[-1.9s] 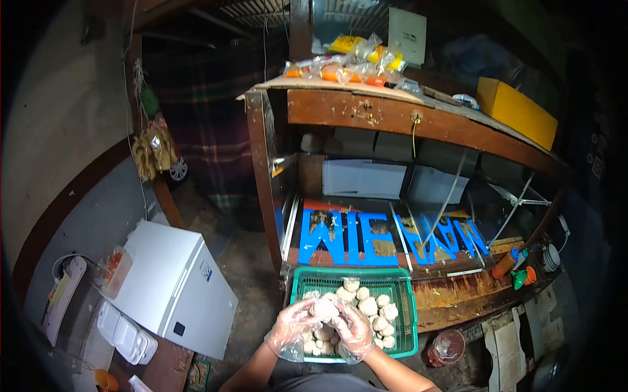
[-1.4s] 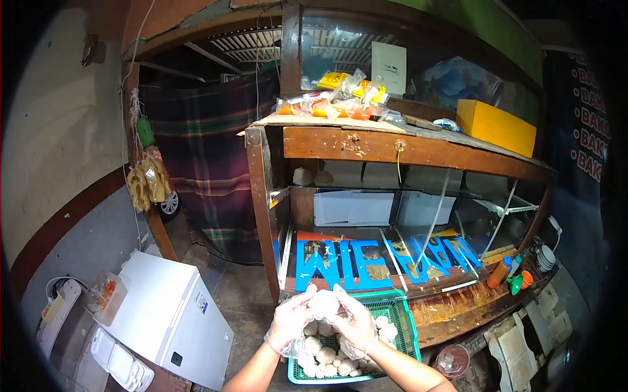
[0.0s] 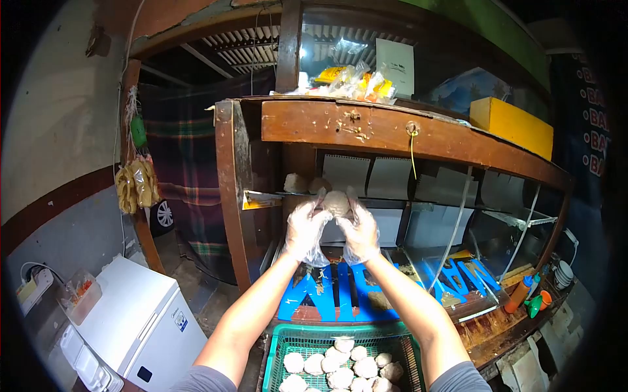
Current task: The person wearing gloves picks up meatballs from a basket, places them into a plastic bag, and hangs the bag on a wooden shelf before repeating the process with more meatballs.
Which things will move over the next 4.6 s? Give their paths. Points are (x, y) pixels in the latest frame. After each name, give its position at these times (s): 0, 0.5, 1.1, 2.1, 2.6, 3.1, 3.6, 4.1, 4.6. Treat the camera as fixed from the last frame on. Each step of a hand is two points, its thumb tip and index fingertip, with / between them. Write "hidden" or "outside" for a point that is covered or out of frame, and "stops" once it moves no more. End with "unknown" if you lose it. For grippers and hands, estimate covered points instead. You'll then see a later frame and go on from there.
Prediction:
large pale meatball: (336, 204) (343, 186) (341, 182) hidden hidden hidden hidden hidden hidden
left hand: (326, 215)/(321, 199) (332, 193)/(331, 177) (338, 189)/(333, 173) (338, 208)/(334, 188) (323, 333)/(321, 308) (306, 376)/(303, 358) (307, 388)/(307, 371) (319, 380)/(321, 366) (323, 385)/(320, 370)
right hand: (339, 219)/(348, 194) (349, 198)/(355, 180) (344, 188)/(348, 183) (354, 217)/(361, 189) (355, 338)/(360, 307) (361, 373)/(371, 350) (354, 391)/(366, 372) (385, 379)/(392, 360) (390, 377)/(393, 358)

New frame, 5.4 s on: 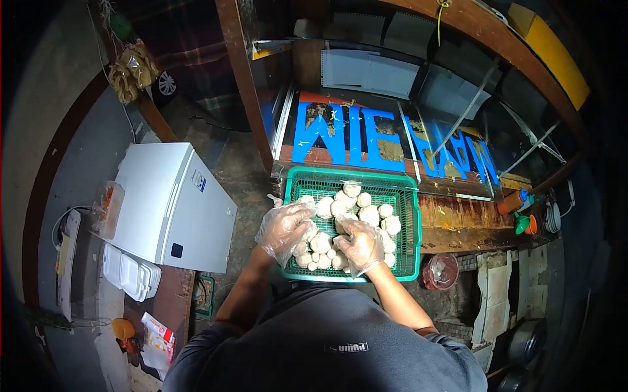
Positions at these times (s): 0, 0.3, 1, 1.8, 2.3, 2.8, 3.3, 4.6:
large pale meatball: (344, 222) (344, 222) (345, 224) (344, 223) (342, 220) (338, 206) (335, 122) (326, 28)
left hand: (308, 224)/(310, 211) (300, 227)/(304, 216) (335, 230)/(332, 221) (344, 228)/(331, 227) (337, 228)/(333, 217) (326, 218)/(327, 197) (323, 132)/(320, 113) (315, 30)/(313, 23)
right hand: (339, 239)/(342, 224) (330, 236)/(334, 218) (352, 233)/(354, 214) (352, 228)/(350, 218) (339, 232)/(347, 210) (343, 221)/(347, 196) (341, 142)/(346, 115) (328, 35)/(335, 27)

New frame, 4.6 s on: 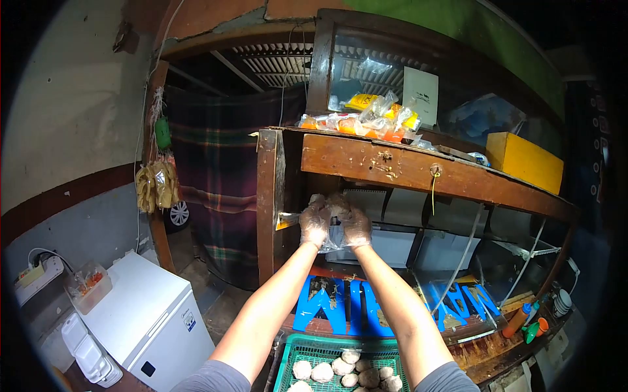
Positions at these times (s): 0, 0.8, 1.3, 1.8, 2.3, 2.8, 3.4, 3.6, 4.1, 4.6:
left hand: (328, 206)/(326, 199) (330, 193)/(327, 187) (330, 201)/(332, 187) (337, 227)/(330, 212) (333, 314)/(328, 290) (325, 375)/(323, 355) outside/(325, 379) outside/(326, 379) (317, 388)/(316, 373) (317, 380)/(319, 365)
right hand: (339, 212)/(344, 204) (341, 203)/(345, 181) (334, 200)/(329, 185) (347, 234)/(357, 207) (375, 312)/(382, 283) (379, 366)/(386, 339) (389, 387)/(397, 367) (394, 389)/(404, 368) (366, 391)/(371, 373) (340, 384)/(343, 366)

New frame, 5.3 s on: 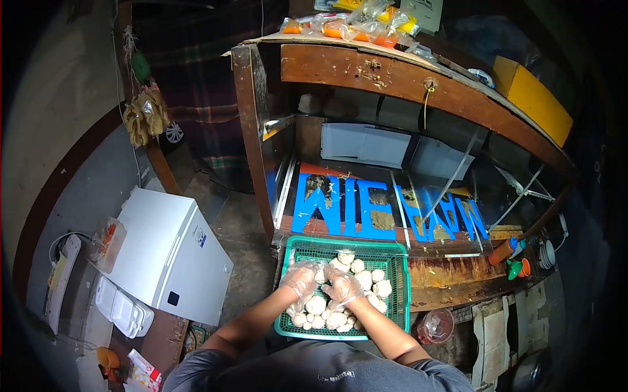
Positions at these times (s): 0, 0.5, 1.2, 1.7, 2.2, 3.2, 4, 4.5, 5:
large pale meatball: (320, 273) (321, 273) (322, 281) (331, 280) (338, 275) (346, 295) (333, 302) (324, 294) (338, 244)
left hand: (314, 281)/(316, 269) (314, 278)/(313, 273) (319, 287)/(318, 275) (327, 284)/(331, 271) (326, 288)/(328, 266) (334, 301)/(339, 293) (321, 303)/(324, 292) (307, 301)/(312, 280) (326, 258)/(328, 236)
right hand: (324, 287)/(325, 269) (328, 281)/(325, 264) (327, 289)/(323, 270) (332, 294)/(335, 270) (346, 288)/(350, 265) (353, 304)/(351, 291) (340, 313)/(343, 296) (319, 307)/(333, 285) (340, 263)/(347, 237)

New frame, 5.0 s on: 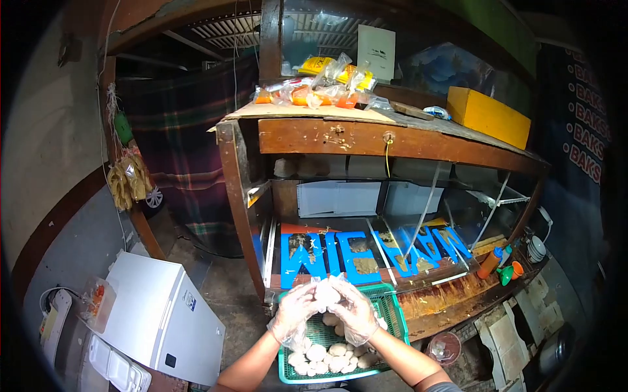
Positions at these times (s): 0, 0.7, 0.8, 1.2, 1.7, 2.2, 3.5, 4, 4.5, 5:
large pale meatball: (328, 292) (335, 206) (332, 199) (327, 176) (327, 169) hidden hidden hidden hidden hidden
left hand: (319, 305)/(317, 286) (333, 215)/(327, 202) (330, 208)/(323, 195) (324, 182)/(318, 173) (325, 174)/(320, 165) (323, 182)/(319, 166) (319, 333)/(319, 318) (327, 333)/(326, 320) (344, 338)/(340, 327) (350, 332)/(346, 321)
right hand: (332, 308)/(334, 284) (339, 218)/(343, 199) (333, 211)/(338, 193) (328, 181)/(335, 169) (331, 171)/(332, 166) (344, 193)/(348, 173) (364, 322)/(372, 301) (385, 330)/(392, 315) (388, 333)/(387, 322) (376, 329)/(374, 316)

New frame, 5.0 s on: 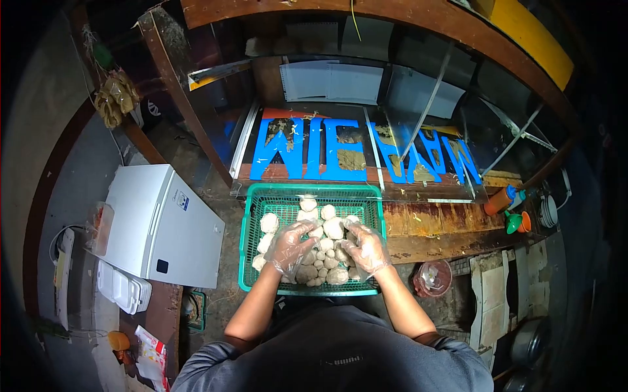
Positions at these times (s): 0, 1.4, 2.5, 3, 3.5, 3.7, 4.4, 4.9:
large pale meatball: (335, 227) (333, 228) (327, 239) (317, 243) (310, 242) (306, 243) (303, 240) (296, 238)
left hand: (317, 240)/(315, 226) (323, 233)/(325, 220) (314, 248)/(317, 229) (308, 254)/(306, 243) (310, 254)/(308, 222) (309, 255)/(309, 228) (309, 250)/(310, 232) (307, 243)/(298, 229)
right hand: (346, 243)/(348, 225) (334, 236)/(337, 213) (324, 254)/(329, 223) (319, 260)/(320, 234) (316, 260)/(316, 247) (316, 259)/(314, 250) (312, 251)/(314, 246) (309, 254)/(311, 251)

